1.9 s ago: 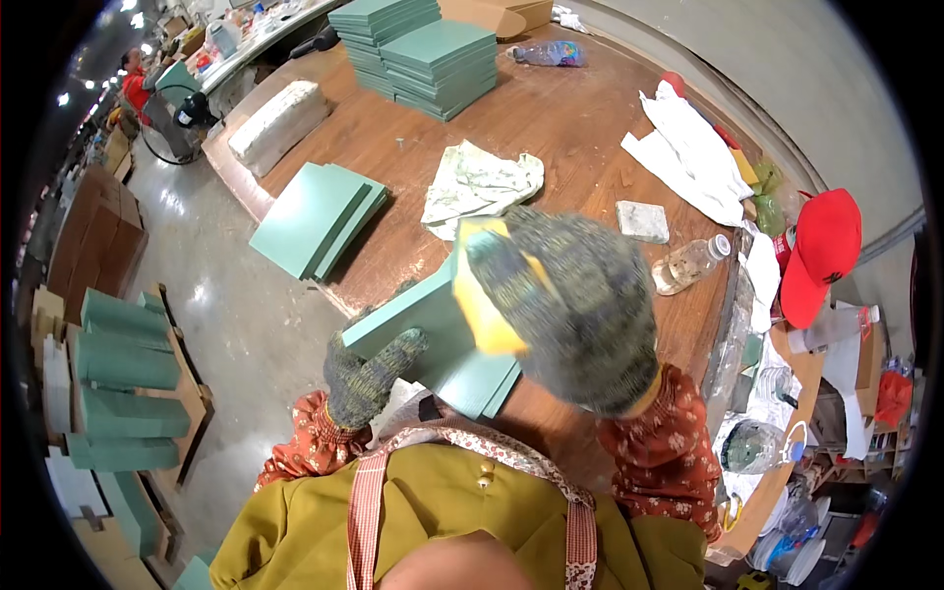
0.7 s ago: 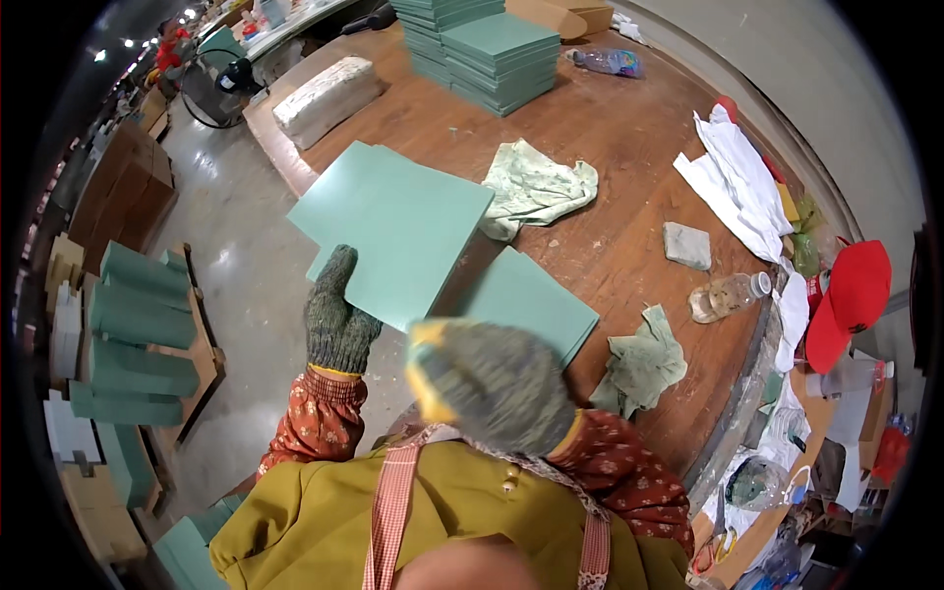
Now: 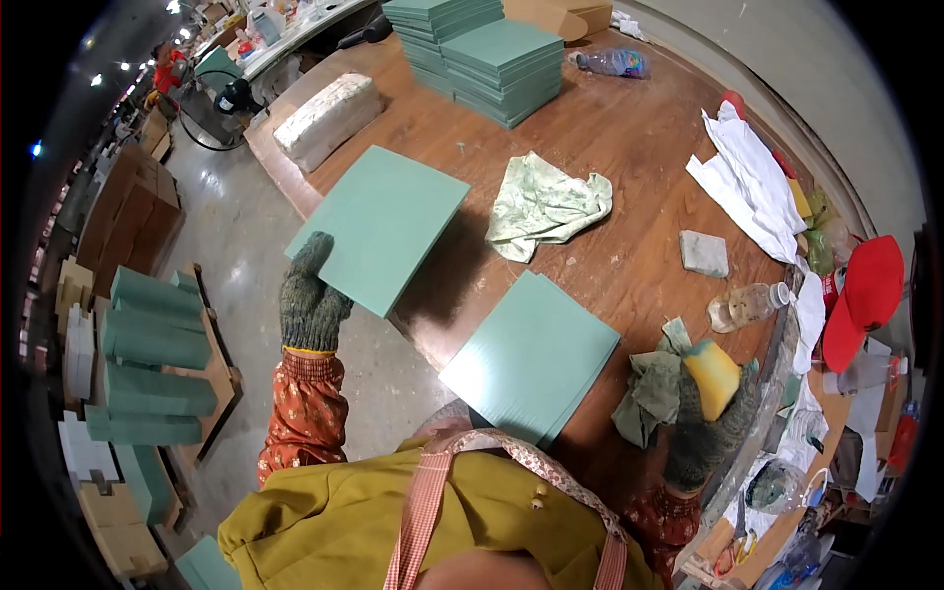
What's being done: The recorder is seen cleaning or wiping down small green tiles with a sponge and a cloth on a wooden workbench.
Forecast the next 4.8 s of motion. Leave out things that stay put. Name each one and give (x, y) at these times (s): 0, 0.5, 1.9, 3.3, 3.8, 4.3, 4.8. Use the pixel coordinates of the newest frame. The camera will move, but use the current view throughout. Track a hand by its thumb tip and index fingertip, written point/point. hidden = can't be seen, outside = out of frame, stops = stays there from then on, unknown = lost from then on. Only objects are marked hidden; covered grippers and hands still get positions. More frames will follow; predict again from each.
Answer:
green square tile: (381, 227) (368, 218) (432, 180) (510, 287) (506, 284) (502, 276) (488, 300)
yellow sponge: (711, 378) (713, 388) (749, 382) (727, 356) stops
small pale green cloth: (652, 386) (652, 386) (652, 386) (652, 386) (652, 386) (642, 358) (651, 346)
left hand: (318, 236)/(329, 228) (332, 259)/(359, 232) (347, 195)/(342, 150) (456, 326)/(456, 298) (452, 348)/(456, 322) (467, 337)/(477, 309) (450, 354)/(457, 330)
right hand: (690, 378)/(748, 364) (694, 394)/(747, 381) (750, 388)/(787, 380) (558, 340)/(599, 281) (599, 315)/(618, 272) (652, 370)/(672, 332) (653, 330)/(662, 305)

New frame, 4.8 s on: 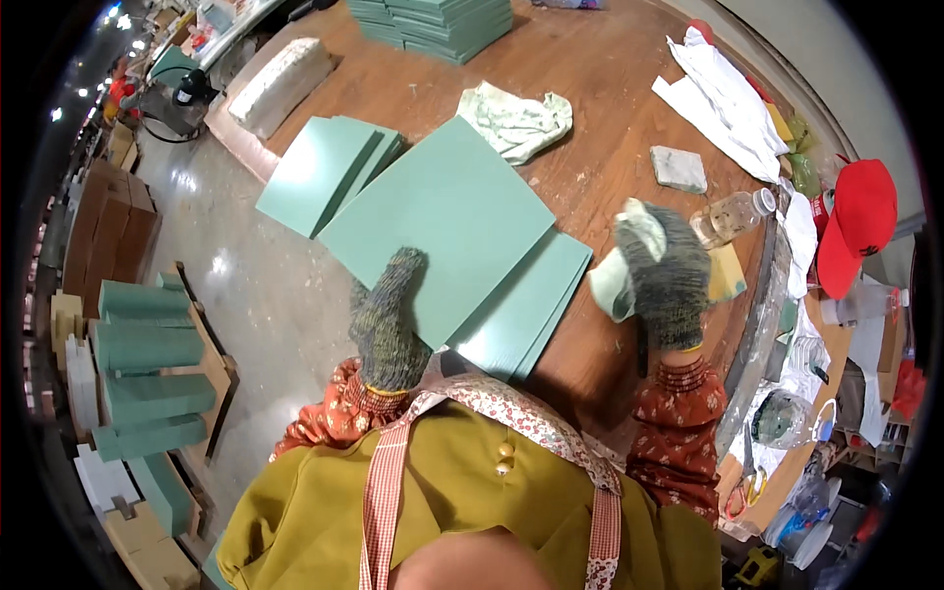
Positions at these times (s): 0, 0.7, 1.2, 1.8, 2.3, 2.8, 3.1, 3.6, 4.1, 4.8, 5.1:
green square tile: (440, 227) (463, 218) (365, 282) (374, 171) (375, 183) (377, 184) (354, 174) stops
small pale green cloth: (625, 263) (403, 289) (631, 235) stops
left hand: (408, 289)/(412, 263) (419, 307)/(416, 283) (317, 300)/(328, 280) (299, 215)/(268, 208) (276, 207)/(280, 198) (283, 205)/(283, 193) (280, 201)/(276, 189) (291, 211)/(280, 191) (307, 163)/(280, 144) (326, 153)/(318, 148) (329, 237)/(328, 210)
right hand: (623, 241)/(629, 214) (451, 284)/(433, 239) (427, 294)/(398, 235) (415, 211)/(395, 178) (402, 214)/(408, 188) (401, 221)/(398, 188) (378, 164)/(392, 173) (656, 311)/(687, 293) (671, 322)/(709, 303) (602, 273)/(624, 247) (386, 189)/(396, 178)

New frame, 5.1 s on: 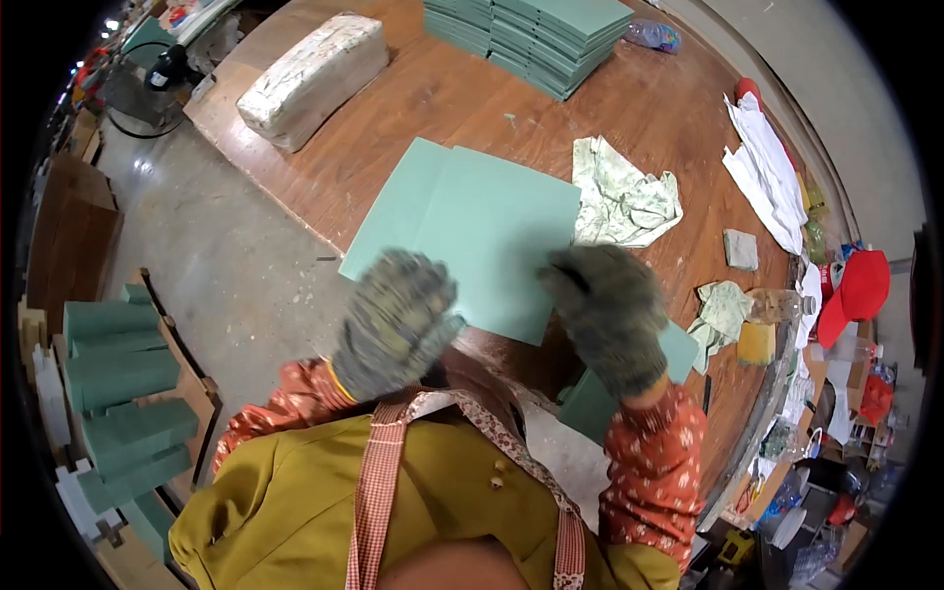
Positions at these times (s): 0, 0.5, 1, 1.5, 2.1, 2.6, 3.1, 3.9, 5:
small pale green cloth: (717, 319) (717, 319) (717, 319) (717, 319) (717, 319) (717, 319) (717, 319) (695, 298) (774, 305)
clear plastic bottle with white cap: (777, 305) (777, 305) (777, 305) (777, 305) (777, 305) (777, 305) (777, 305) (777, 305) (755, 294)
left hand: (444, 315)/(448, 282) (460, 332)/(469, 320) (472, 339)/(488, 322) (479, 337)/(494, 315) (477, 333)/(492, 311) (476, 338)/(493, 312) (465, 331)/(473, 310) (426, 295)/(446, 268) (408, 299)/(422, 266)
right hand: (552, 279)/(558, 263) (499, 224)/(519, 220) (500, 224)/(524, 219) (505, 221)/(534, 215) (506, 226)/(540, 212) (504, 224)/(536, 215) (699, 267)/(701, 259) (701, 298)/(718, 281) (781, 300)/(800, 265)

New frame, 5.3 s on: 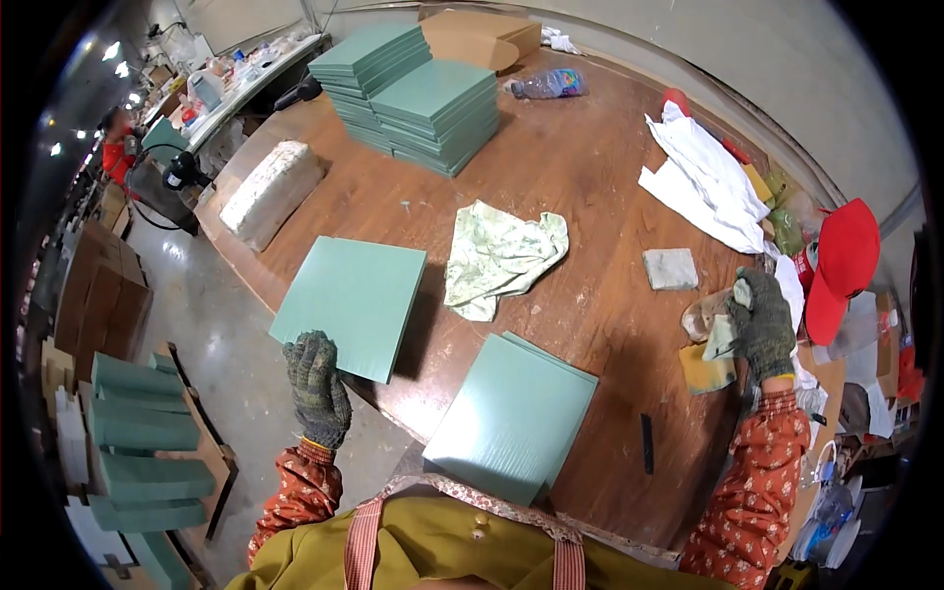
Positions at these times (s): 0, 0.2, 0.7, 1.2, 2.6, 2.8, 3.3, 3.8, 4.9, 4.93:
small pale green cloth: (727, 324) (749, 329) (792, 371) (743, 315) (261, 278) (256, 308) (476, 366) (452, 399) (604, 459) (604, 459)
clear plastic bottle with white cap: (711, 313) (727, 290) (785, 297) (713, 319) hidden hidden hidden hidden (728, 324) (728, 324)
left hand: (324, 372)/(330, 344) (326, 375)/(331, 346) (327, 371)/(331, 343) (341, 376)/(335, 348) (373, 396)/(373, 374) (378, 399)/(378, 378) (314, 386)/(290, 362) (307, 360)/(278, 326) (312, 363)/(311, 336) (312, 362)/(311, 336)
right hand: (737, 307)/(746, 273) (777, 307)/(784, 285) (796, 360)/(804, 348) (759, 284)/(777, 252) (301, 307)/(290, 300) (300, 324)/(280, 315) (500, 294)/(519, 274) (467, 330)/(491, 311) (713, 382)/(743, 352) (711, 382)/(740, 358)

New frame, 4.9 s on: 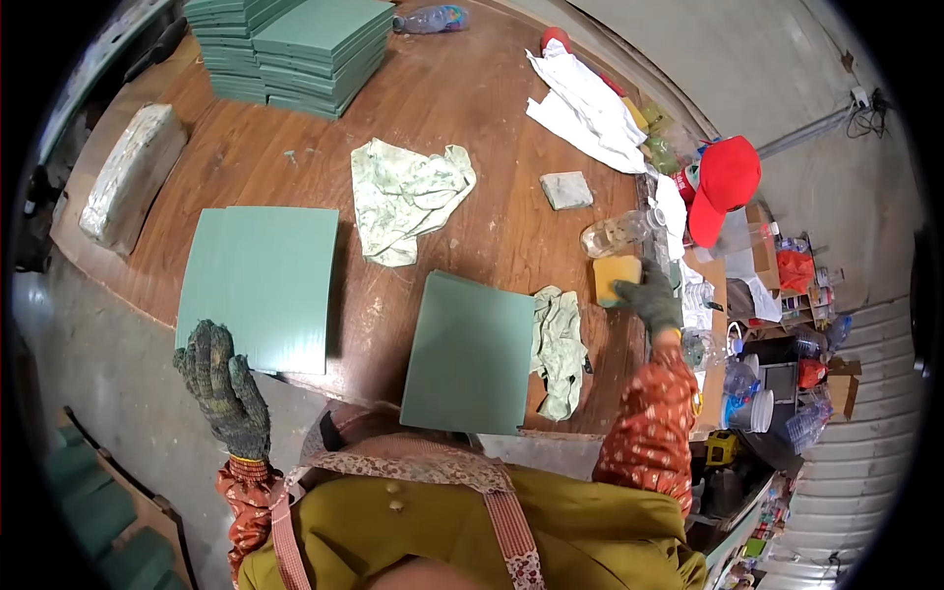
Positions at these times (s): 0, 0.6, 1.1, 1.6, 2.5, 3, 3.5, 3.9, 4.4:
yellow sponge: (617, 280) (492, 182) (150, 261) (156, 298) (159, 287) (180, 153) (261, 146) (172, 310) (156, 266)
left hand: (230, 361)/(220, 330) (242, 369)/(227, 337) (252, 373)/(231, 343) (263, 379)/(245, 348) (267, 385)/(250, 355) (266, 386)/(248, 354) (250, 384)/(234, 356) (258, 386)/(240, 351) (263, 389)/(244, 356)
right hand: (614, 284)/(635, 262) (505, 208)/(496, 179) (162, 288)/(141, 227) (168, 296)/(137, 270) (180, 292)/(149, 272) (193, 182)/(179, 147) (260, 167)/(279, 110) (191, 301)/(155, 285) (181, 268)/(146, 262)

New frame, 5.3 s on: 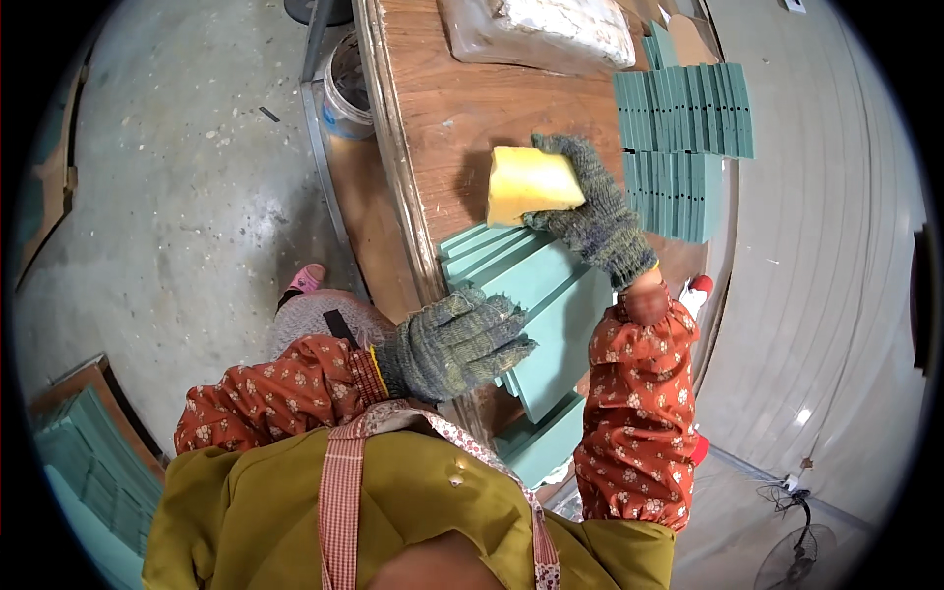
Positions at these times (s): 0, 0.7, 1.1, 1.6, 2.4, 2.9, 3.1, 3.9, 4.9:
green square tile: (558, 339) (558, 339) (575, 326) (574, 302) stops
green square tile: (546, 445) (546, 445) (546, 445) (546, 445) (538, 421) (528, 419) (533, 417) (525, 406) (528, 409)
yellow sponge: (531, 184) (667, 360) (604, 342) (596, 426) (556, 459) (593, 462) stops
small pale green cloth: (563, 466) (563, 466) (563, 466) (563, 466) (563, 466) (563, 466) (558, 448) (615, 373) (615, 373)
left hand: (487, 361)/(520, 344) (505, 354)/(534, 319) (514, 318)/(539, 271) (511, 363)/(544, 333) (497, 422)/(482, 422) (494, 446)/(485, 433) (500, 449)/(493, 440) (501, 421)/(486, 413) (570, 393)/(572, 369)
right hand: (526, 218)/(540, 138) (667, 374)/(665, 346) (583, 361)/(611, 350) (594, 442)/(602, 425) (556, 468)/(591, 457) (600, 447)/(627, 451) (555, 442)/(580, 434) (522, 454)/(538, 446) (524, 472)/(529, 460)

